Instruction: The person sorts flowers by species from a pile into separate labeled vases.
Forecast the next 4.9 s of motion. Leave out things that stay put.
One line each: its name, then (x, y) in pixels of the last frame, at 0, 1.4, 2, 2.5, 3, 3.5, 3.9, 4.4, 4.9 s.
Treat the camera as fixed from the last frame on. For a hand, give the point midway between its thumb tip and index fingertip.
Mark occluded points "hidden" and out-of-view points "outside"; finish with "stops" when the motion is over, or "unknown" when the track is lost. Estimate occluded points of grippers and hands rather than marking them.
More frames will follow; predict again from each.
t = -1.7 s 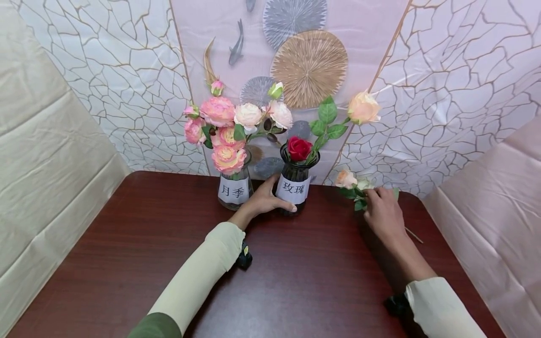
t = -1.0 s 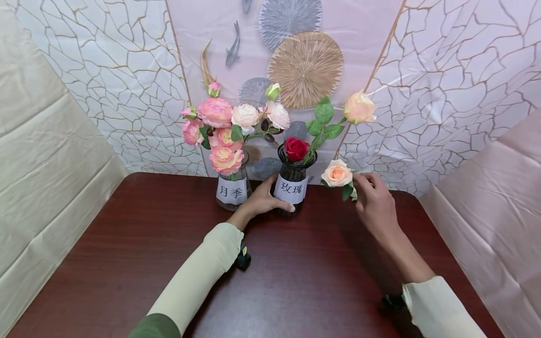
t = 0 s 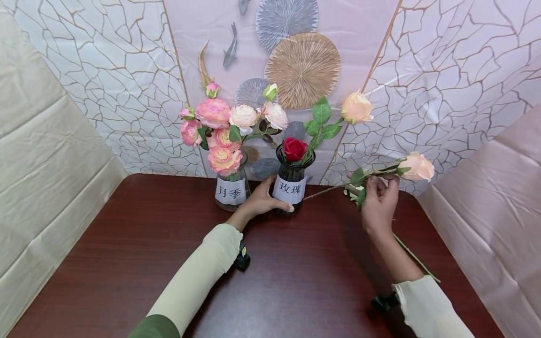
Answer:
pale peach rose: (391, 171) (411, 166) (412, 159) (402, 151) (392, 150) (380, 146) (372, 150) (363, 150) (354, 141)
right hand: (379, 170) (404, 162) (406, 157) (390, 148) (379, 148) (366, 144) (359, 148) (350, 153) (341, 151)

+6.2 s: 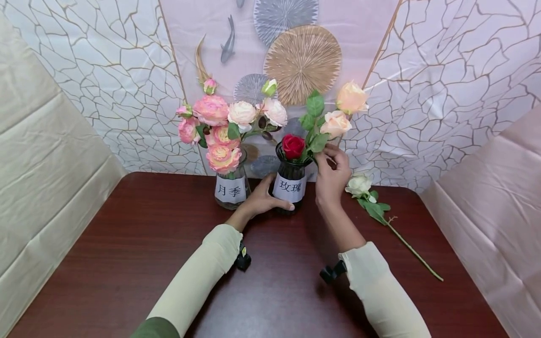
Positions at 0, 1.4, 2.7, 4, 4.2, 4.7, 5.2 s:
white rose: (377, 210) (377, 210) (377, 210) (377, 210) (378, 206) (376, 208) (366, 209)
right hand: (322, 149) (340, 160) (372, 182) (391, 205) (390, 211) (381, 220) (371, 218)

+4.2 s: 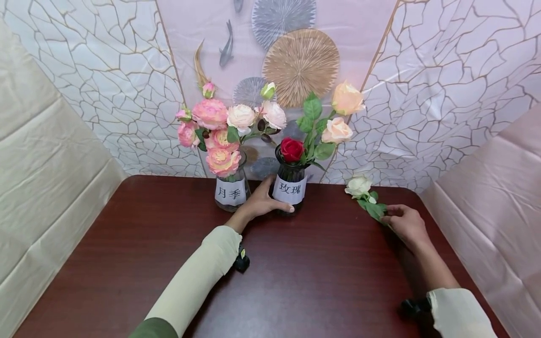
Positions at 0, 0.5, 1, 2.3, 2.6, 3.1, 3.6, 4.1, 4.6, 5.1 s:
white rose: (376, 209) (374, 212) (363, 213) (379, 193) (384, 190) (400, 179) (408, 168) (408, 162) (395, 157) (392, 156)
right hand: (389, 212) (381, 221) (370, 219) (371, 191) (377, 185) (389, 172) (399, 158) (395, 150) (379, 146) (372, 144)

